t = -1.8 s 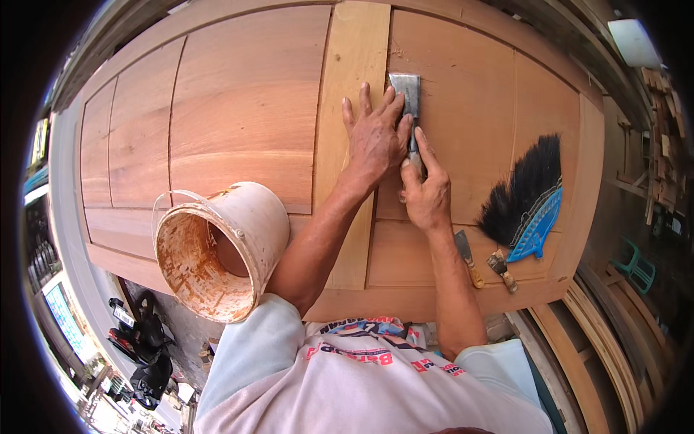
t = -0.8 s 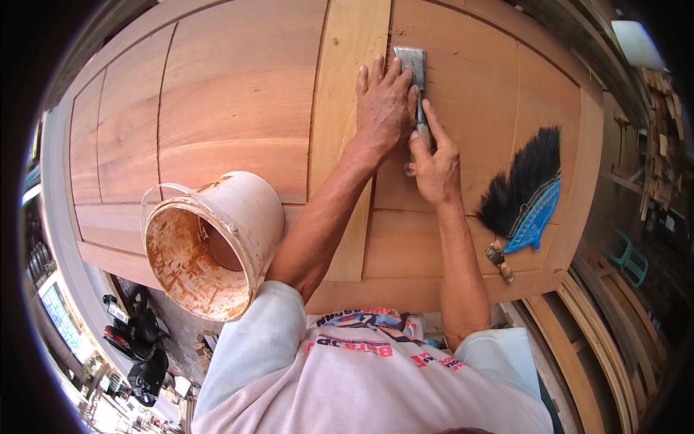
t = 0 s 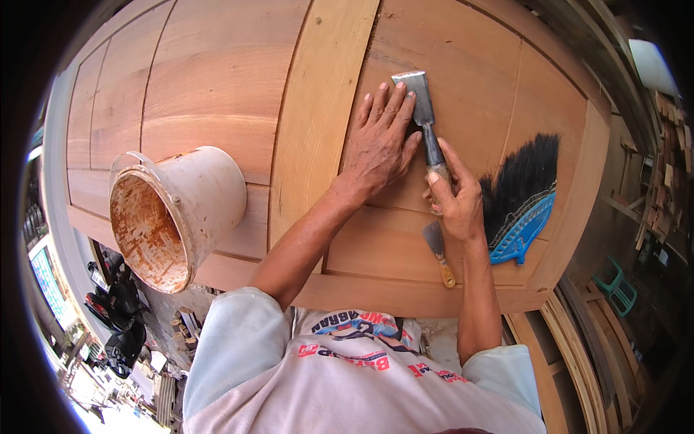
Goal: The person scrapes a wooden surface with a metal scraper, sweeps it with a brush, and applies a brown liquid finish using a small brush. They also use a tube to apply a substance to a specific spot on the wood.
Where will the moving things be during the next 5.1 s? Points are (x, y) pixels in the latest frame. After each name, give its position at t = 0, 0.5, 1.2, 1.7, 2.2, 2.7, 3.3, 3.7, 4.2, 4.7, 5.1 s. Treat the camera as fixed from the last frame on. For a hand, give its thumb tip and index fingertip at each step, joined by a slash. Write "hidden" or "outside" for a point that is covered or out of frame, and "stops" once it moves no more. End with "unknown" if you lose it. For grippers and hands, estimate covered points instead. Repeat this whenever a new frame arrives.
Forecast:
wide metal chisel scraper with wooden handle: (426, 128) (438, 97) (432, 89) (437, 90) (432, 94) (424, 115) (454, 110) (434, 95) (441, 100) (441, 98) (451, 100)
left hand: (416, 136)/(415, 100) (446, 128)/(456, 96) (441, 114)/(442, 78) (450, 120)/(453, 87) (438, 115)/(444, 85) (428, 155)/(437, 107) (469, 150)/(460, 111) (456, 131)/(445, 95) (461, 135)/(451, 99) (459, 129)/(449, 95) (465, 133)/(460, 99)
right hand: (433, 173)/(438, 142) (463, 131)/(461, 104) (463, 118)/(455, 93) (466, 120)/(459, 92) (453, 117)/(447, 90) (441, 151)/(441, 123) (475, 141)/(470, 121) (464, 123)/(458, 104) (470, 131)/(464, 109) (468, 125)/(464, 102) (471, 121)/(464, 98)

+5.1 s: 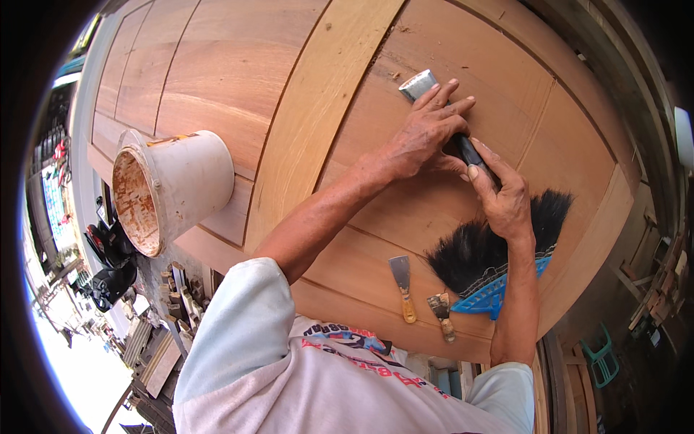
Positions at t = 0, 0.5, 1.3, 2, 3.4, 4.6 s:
wide metal chisel scraper with wooden handle: (453, 132) (439, 127) (433, 126) (440, 126) (484, 144) (465, 135)
left hand: (463, 171)/(465, 133) (451, 169)/(451, 128) (446, 168)/(448, 133) (381, 122)/(369, 69) (418, 113)/(408, 64) (412, 130)/(402, 88)
right hand: (468, 160)/(468, 133) (459, 164)/(462, 141) (454, 164)/(457, 139) (445, 169)/(451, 146) (483, 185)/(486, 161) (458, 181)/(476, 152)

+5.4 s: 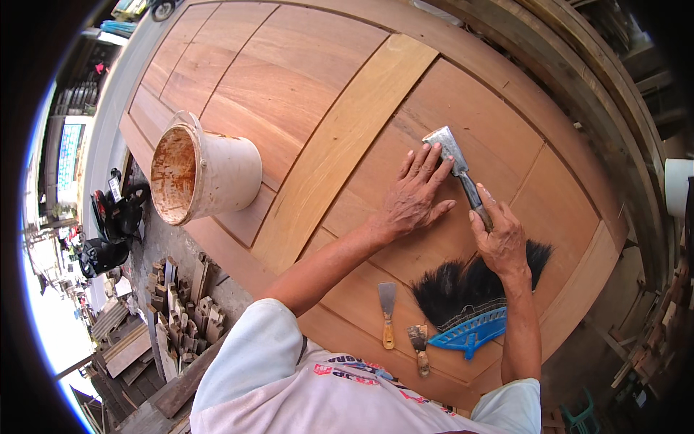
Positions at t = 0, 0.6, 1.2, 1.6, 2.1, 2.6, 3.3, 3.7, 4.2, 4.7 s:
wide metal chisel scraper with wooden handle: (462, 176) (457, 167) (460, 168) (438, 149) (460, 175) (448, 174) (439, 170) (447, 166) (433, 154) (454, 181)
left hand: (452, 202)/(445, 153) (444, 192)/(433, 140) (444, 188)/(431, 137) (441, 174)/(421, 127) (441, 177)/(433, 141) (442, 193)/(433, 154) (439, 190)/(426, 146) (442, 181)/(427, 136) (439, 181)/(423, 141) (446, 200)/(435, 152)
right hand: (474, 212)/(479, 181) (466, 199)/(471, 168) (464, 197)/(470, 167) (457, 187)/(463, 158) (468, 211)/(475, 180) (458, 216)/(465, 185) (452, 212)/(459, 180) (454, 207)/(461, 175) (447, 199)/(454, 168) (458, 218)/(465, 184)

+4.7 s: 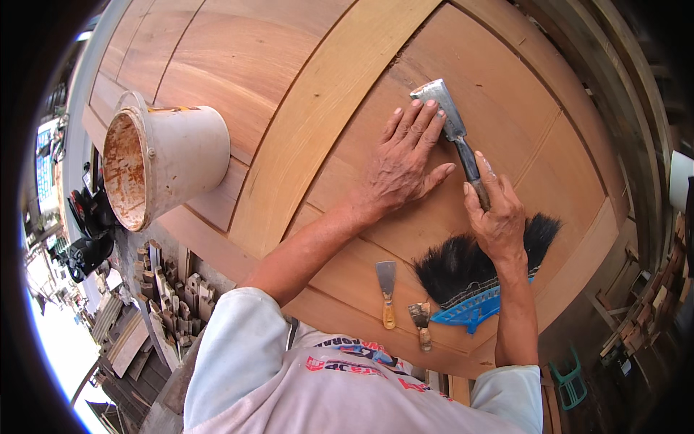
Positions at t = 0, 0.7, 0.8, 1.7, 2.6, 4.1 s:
wide metal chisel scraper with wooden handle: (460, 141) (450, 134) (452, 130) (439, 126) (499, 98) (526, 138)
left hand: (450, 162)/(438, 107) (444, 151)/(430, 104) (445, 146)/(430, 99) (439, 148)/(427, 102) (408, 124)/(403, 119) (431, 128)/(413, 71)
right hand: (464, 183)/(474, 144) (462, 179)/(471, 143) (459, 174)/(468, 138) (449, 174)/(460, 138) (489, 139)/(502, 120) (500, 159)/(516, 149)

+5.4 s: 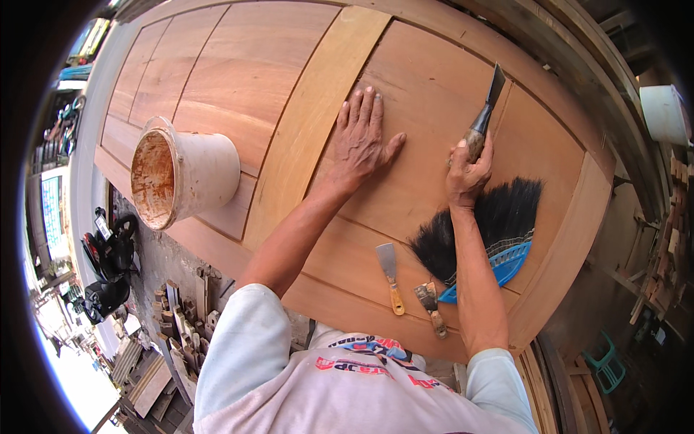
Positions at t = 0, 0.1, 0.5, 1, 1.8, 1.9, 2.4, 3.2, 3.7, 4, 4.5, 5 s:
wide metal chisel scraper with wooden handle: (486, 113) (484, 111) (479, 112) (477, 112) (479, 111) (479, 111) (480, 110) (480, 112) (480, 110) (480, 111) (417, 128) (406, 112)
left hand: (402, 135)/(376, 94) (401, 134)/(374, 94) (395, 126)/(371, 89) (396, 127)/(372, 86) (400, 128)/(374, 87) (400, 131)/(373, 88) (398, 134)/(371, 92) (385, 130)/(366, 95) (386, 130)/(371, 93) (392, 131)/(377, 97) (411, 155)/(401, 106) (415, 144)/(390, 92)
right hand: (461, 142)/(481, 132) (459, 143)/(480, 132) (454, 144)/(478, 132) (453, 145)/(479, 129) (456, 147)/(478, 132) (457, 147)/(479, 132) (459, 146)/(478, 131) (460, 146)/(479, 132) (460, 146)/(481, 130) (464, 145)/(484, 129) (443, 175)/(440, 136) (439, 154)/(429, 113)

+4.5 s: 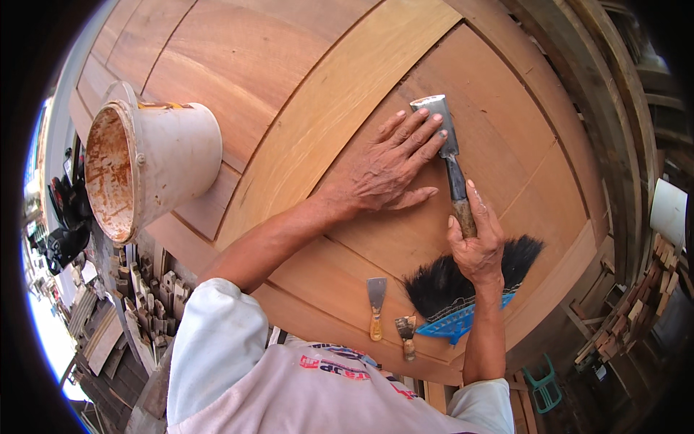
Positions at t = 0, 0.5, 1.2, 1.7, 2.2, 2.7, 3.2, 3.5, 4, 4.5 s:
wide metal chisel scraper with wooden handle: (451, 163) (445, 140) (482, 158) (555, 143) (607, 65) (614, 73) (614, 73) (614, 73) (614, 73) hidden
blue broom head with black bristles: (468, 293) (468, 293) (468, 293) (468, 293) (468, 293) (468, 293) (463, 282) (475, 298) (433, 101) outside
left hand: (432, 188)/(441, 131) (441, 177)/(434, 110) (442, 163)/(430, 105) (429, 153)/(419, 101) (422, 156)/(418, 103) (429, 152)/(422, 100) (341, 150)/(337, 117) (263, 214)/(259, 193) (270, 225)/(265, 203) (276, 236)/(271, 215)
right hand: (459, 220)/(473, 181) (463, 197)/(471, 153) (478, 205)/(493, 175) (535, 185)/(558, 167) (616, 96)/(625, 82) (545, 239)/(574, 225) (432, 332)/(471, 322) (458, 348)/(488, 331) (523, 173)/(503, 137) (594, 90)/(585, 41)

